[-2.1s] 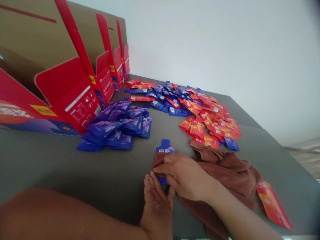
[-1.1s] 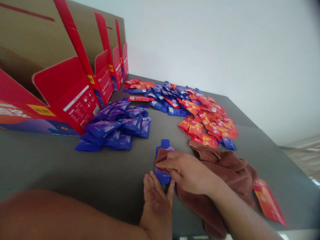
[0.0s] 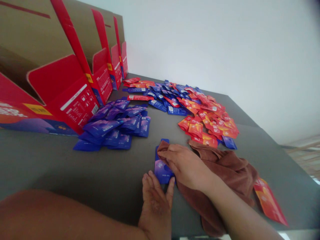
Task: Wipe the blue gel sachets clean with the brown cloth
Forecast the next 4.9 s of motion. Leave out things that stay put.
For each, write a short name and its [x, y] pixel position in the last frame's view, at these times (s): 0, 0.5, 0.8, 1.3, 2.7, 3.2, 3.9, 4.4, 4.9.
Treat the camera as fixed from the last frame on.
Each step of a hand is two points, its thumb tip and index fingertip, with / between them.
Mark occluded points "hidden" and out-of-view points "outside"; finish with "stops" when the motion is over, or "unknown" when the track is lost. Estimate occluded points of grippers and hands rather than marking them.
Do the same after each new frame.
brown cloth: [221, 179] [223, 179] [222, 180] [219, 178] [221, 179] [215, 176] [218, 176] [217, 173] [220, 175]
left hand: [156, 197]/[172, 179] [157, 197]/[172, 179] [161, 196]/[172, 179] [162, 196]/[166, 181] [165, 195]/[168, 180] [162, 195]/[162, 180] [165, 195]/[165, 182] [162, 195]/[163, 181] [166, 195]/[167, 181]
right hand: [169, 160]/[159, 156] [177, 161]/[177, 165] [173, 165]/[166, 169] [163, 170]/[152, 162] [168, 166]/[171, 172] [155, 173]/[147, 160] [162, 171]/[168, 177] [156, 171]/[150, 160] [165, 166]/[171, 171]

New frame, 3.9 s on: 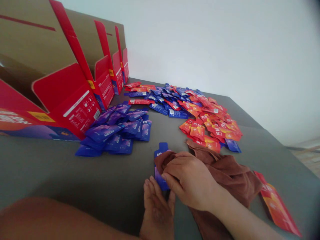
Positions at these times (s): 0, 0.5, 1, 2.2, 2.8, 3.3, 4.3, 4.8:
brown cloth: [222, 181] [222, 179] [224, 181] [227, 184] [229, 190] stops
blue gel sachet: [163, 169] [165, 168] [163, 168] [164, 164] [163, 166] [163, 165] [152, 129] [132, 122]
left hand: [168, 202]/[167, 187] [164, 202]/[165, 186] [168, 201]/[169, 186] [169, 191]/[172, 179] [179, 190]/[173, 178] [179, 191]/[175, 177] unknown
right hand: [164, 177]/[170, 183] [158, 176]/[151, 165] [167, 171]/[173, 177] [177, 155]/[180, 156] [168, 166]/[171, 163] [164, 161]/[169, 158] [156, 121]/[155, 123] [130, 115]/[133, 113]

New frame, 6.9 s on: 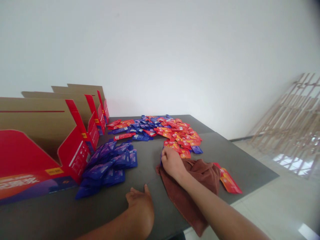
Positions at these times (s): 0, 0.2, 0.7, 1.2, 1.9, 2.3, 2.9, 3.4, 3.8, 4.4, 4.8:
brown cloth: [194, 184] [194, 184] [197, 185] [195, 177] [191, 174] [190, 174] [188, 175] [188, 177] [189, 176] [188, 175] [186, 176]
blue gel sachet: [162, 159] [161, 164] [159, 165] [159, 165] [154, 172] [154, 174] [154, 176] [154, 177] [153, 178] [152, 179] [152, 180]
left hand: [147, 214]/[146, 187] [146, 214]/[146, 188] [144, 210]/[146, 189] [147, 215]/[146, 189] [142, 202]/[145, 190] unknown
right hand: [166, 158]/[162, 159] [172, 172]/[168, 171] [172, 181]/[166, 165] [191, 153]/[184, 151] [159, 163]/[157, 163] [158, 167]/[155, 167] [157, 166]/[153, 165] [160, 175]/[153, 176] [158, 173]/[153, 173] [158, 169]/[151, 167] [158, 184]/[150, 185]

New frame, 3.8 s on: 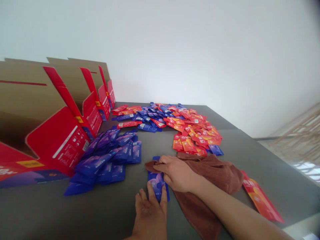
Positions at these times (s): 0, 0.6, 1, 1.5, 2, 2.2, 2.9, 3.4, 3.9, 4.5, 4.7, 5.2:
right hand: [165, 175]/[158, 173] [165, 170]/[156, 165] [164, 189]/[153, 189] [165, 175]/[157, 173] [165, 178]/[155, 178] [166, 171]/[157, 170] [165, 175]/[155, 174] [166, 186]/[154, 188] [166, 173]/[155, 172] [166, 172]/[157, 169] [164, 175]/[157, 171] [165, 179]/[157, 179]

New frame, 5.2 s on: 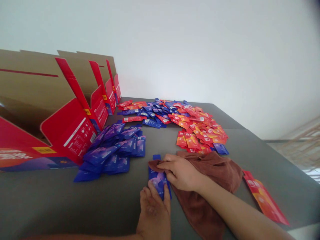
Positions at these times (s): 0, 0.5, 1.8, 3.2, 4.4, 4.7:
right hand: [168, 173]/[160, 173] [169, 190]/[160, 193] [167, 184]/[157, 184] [171, 176]/[164, 176] [169, 170]/[164, 169] [168, 177]/[162, 176]

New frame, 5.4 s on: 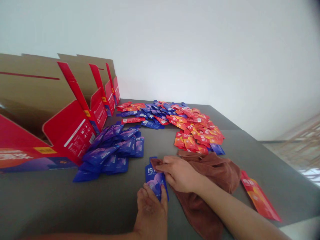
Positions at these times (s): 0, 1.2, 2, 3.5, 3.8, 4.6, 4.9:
right hand: [166, 175]/[158, 173] [167, 167]/[160, 166] [167, 168]/[158, 166] [166, 176]/[155, 175] [167, 171]/[157, 169] [169, 168]/[159, 166] [163, 187]/[151, 189]

